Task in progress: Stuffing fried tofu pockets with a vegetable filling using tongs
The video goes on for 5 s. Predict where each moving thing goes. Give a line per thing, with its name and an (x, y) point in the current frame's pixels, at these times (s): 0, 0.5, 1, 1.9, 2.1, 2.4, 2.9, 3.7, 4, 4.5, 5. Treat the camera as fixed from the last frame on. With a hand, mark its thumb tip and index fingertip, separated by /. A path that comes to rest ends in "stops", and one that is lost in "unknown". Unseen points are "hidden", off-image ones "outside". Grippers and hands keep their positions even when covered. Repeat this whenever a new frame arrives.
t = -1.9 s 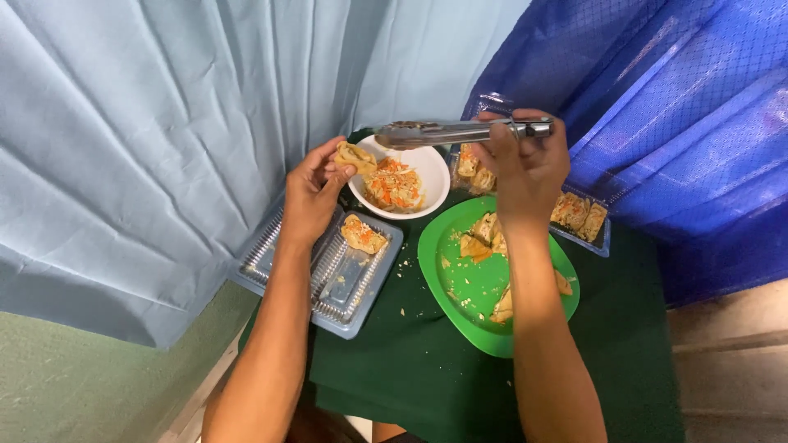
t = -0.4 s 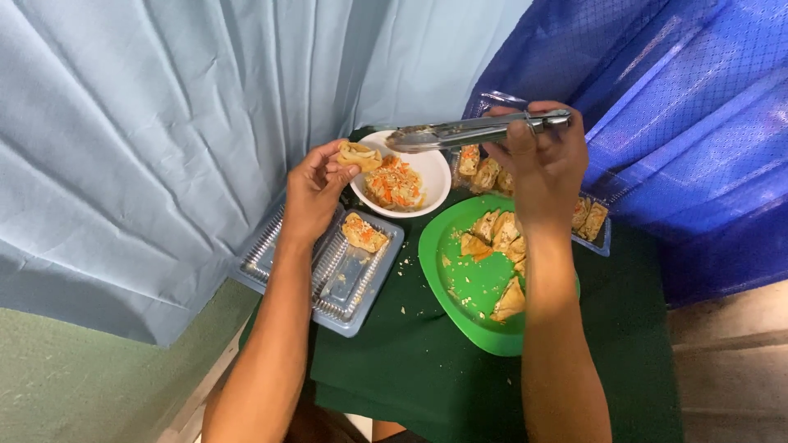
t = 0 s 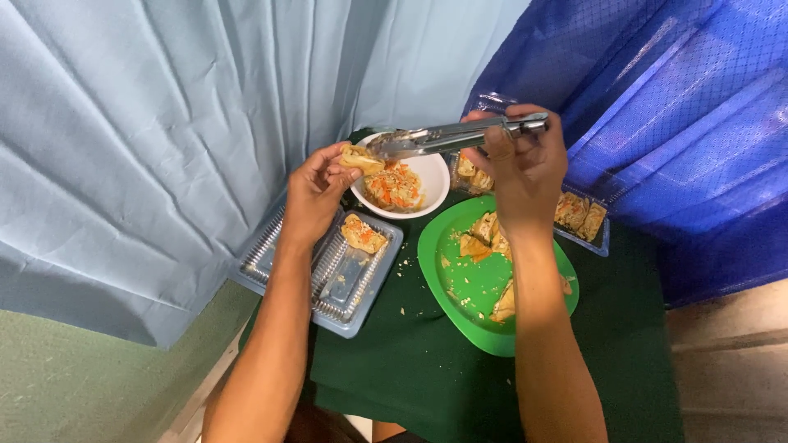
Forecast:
metal tongs: (458, 137) (445, 140) (458, 157) (432, 158) (456, 139) (456, 133) (441, 141) (473, 126) (458, 148) (439, 146) (439, 147)
right hand: (495, 126)/(510, 110) (480, 130)/(495, 112) (476, 136)/(495, 129) (442, 146)/(460, 141) (474, 129)/(492, 118) (470, 116)/(492, 106) (451, 129)/(468, 119) (504, 109)/(521, 98) (474, 127)/(493, 120) (447, 131)/(464, 118) (449, 136)/(466, 121)

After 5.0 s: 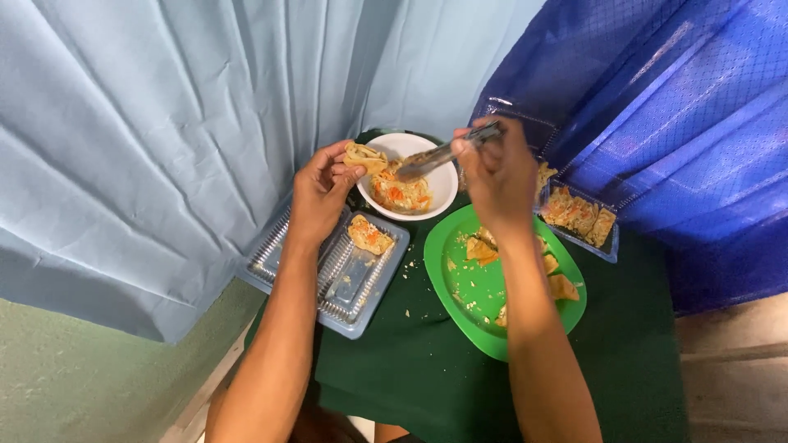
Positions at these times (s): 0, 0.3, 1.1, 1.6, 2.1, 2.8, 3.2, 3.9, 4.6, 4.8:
metal tongs: (448, 150) (478, 143) (499, 171) (524, 171) (533, 167) (474, 157) (472, 142) (452, 148) (446, 163) (439, 164)
right hand: (458, 139)/(475, 124) (495, 130)/(514, 117) (539, 167)/(557, 167) (565, 172)/(585, 178) (573, 162)/(594, 167) (496, 143)/(515, 137) (505, 134)/(530, 124) (485, 143)/(510, 129) (455, 152)/(477, 147) (448, 157)/(464, 151)

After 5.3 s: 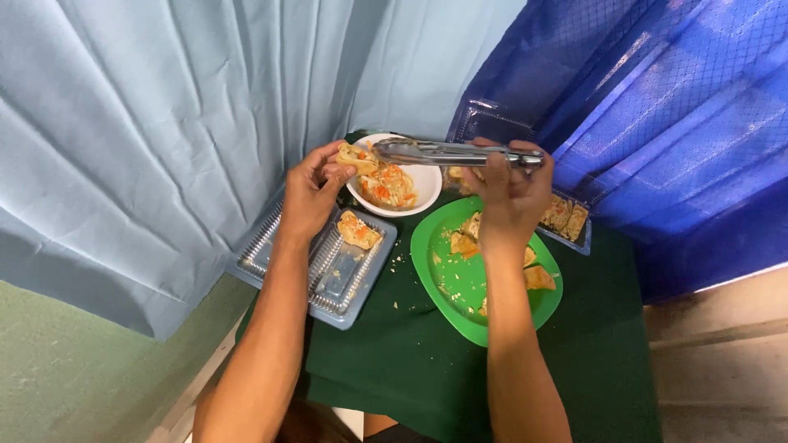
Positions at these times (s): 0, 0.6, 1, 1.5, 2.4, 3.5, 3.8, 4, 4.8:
metal tongs: (457, 154) (505, 167) (444, 183) (446, 184) (456, 161) (460, 168) (472, 173) (466, 174) (449, 167)
left hand: (356, 170)/(344, 142) (358, 171)/(345, 142) (358, 170)/(345, 143) (360, 169)/(348, 143) (365, 176)/(354, 145) (366, 178)/(359, 147) (362, 172)/(350, 144) (358, 171)/(346, 145) (370, 179)/(357, 146)
right hand: (497, 156)/(514, 145) (533, 169)/(556, 168) (460, 174)/(482, 173) (466, 173)/(486, 168) (503, 167)/(518, 161) (500, 166)/(514, 164) (508, 172)/(523, 167) (486, 174)/(505, 169) (489, 171)/(510, 164)

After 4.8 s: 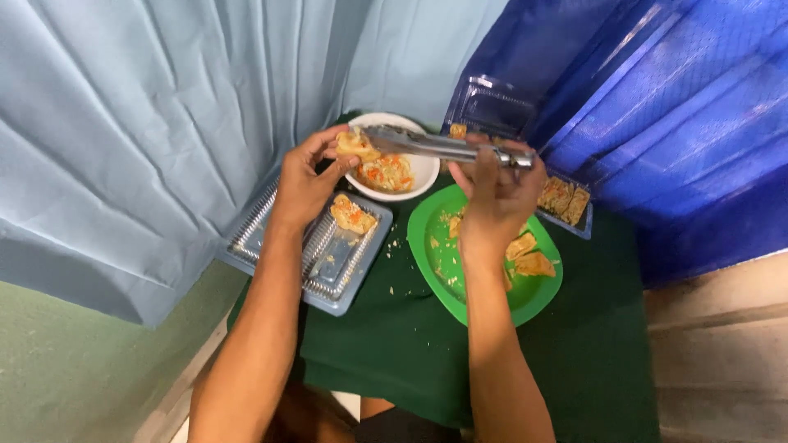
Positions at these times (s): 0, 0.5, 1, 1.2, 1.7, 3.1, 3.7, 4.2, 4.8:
metal tongs: (448, 148) (441, 151) (453, 149) (474, 143) (460, 162) (451, 144) (454, 163) (477, 152) (447, 155)
right hand: (489, 152)/(512, 145) (479, 156)/(500, 146) (487, 157)/(512, 141) (513, 155)/(538, 144) (476, 158)/(496, 148) (492, 155)/(515, 145) (471, 159)/(494, 151) (518, 157)/(536, 150) (489, 160)/(507, 150)

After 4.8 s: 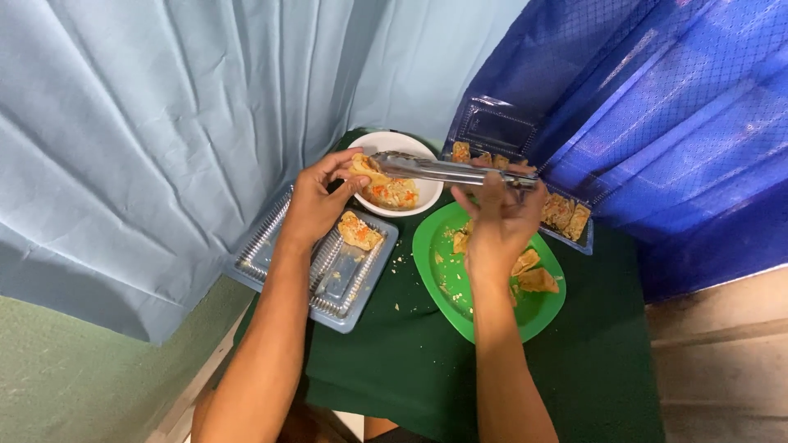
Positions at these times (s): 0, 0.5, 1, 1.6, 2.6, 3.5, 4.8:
metal tongs: (453, 172) (466, 175) (479, 174) (462, 167) (462, 167) (459, 176) (457, 169)
right hand: (494, 177)/(511, 168) (480, 174)/(502, 167) (506, 176)/(527, 168) (507, 176)/(525, 170) (506, 174)/(522, 169) (509, 182)/(526, 174) (509, 178)/(521, 179)

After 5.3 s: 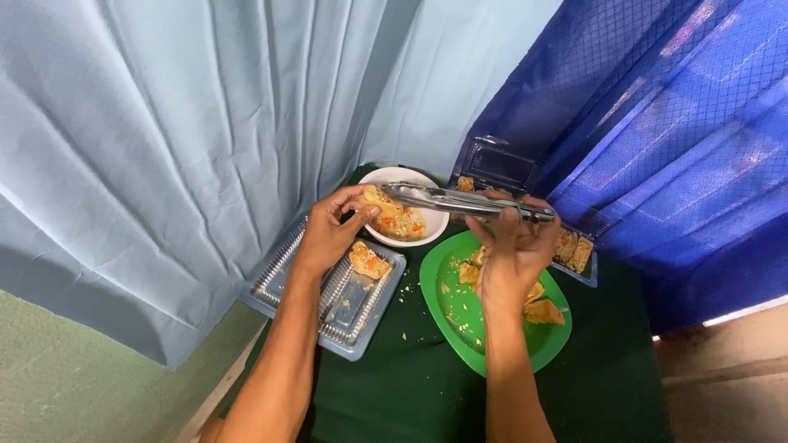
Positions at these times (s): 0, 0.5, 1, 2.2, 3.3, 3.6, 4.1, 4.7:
metal tongs: (465, 203) (461, 207) (476, 210) (459, 190) (461, 202) (467, 202) (461, 197) (449, 199)
fried tofu pocket: (379, 201) (378, 203) (372, 192) (369, 190) (364, 190) (365, 190) (372, 198) (378, 202)
left hand: (384, 210)/(377, 185) (382, 213)/(377, 187) (373, 200)/(362, 177) (370, 195)/(356, 176) (363, 194)/(350, 176) (366, 195)/(351, 175) (379, 207)/(371, 179) (382, 210)/(376, 178)
right hand: (512, 210)/(529, 203) (500, 210)/(516, 201) (506, 211)/(528, 208) (471, 182)/(493, 175) (477, 199)/(495, 189) (482, 200)/(498, 190) (496, 201)/(516, 190) (496, 200)/(497, 201)

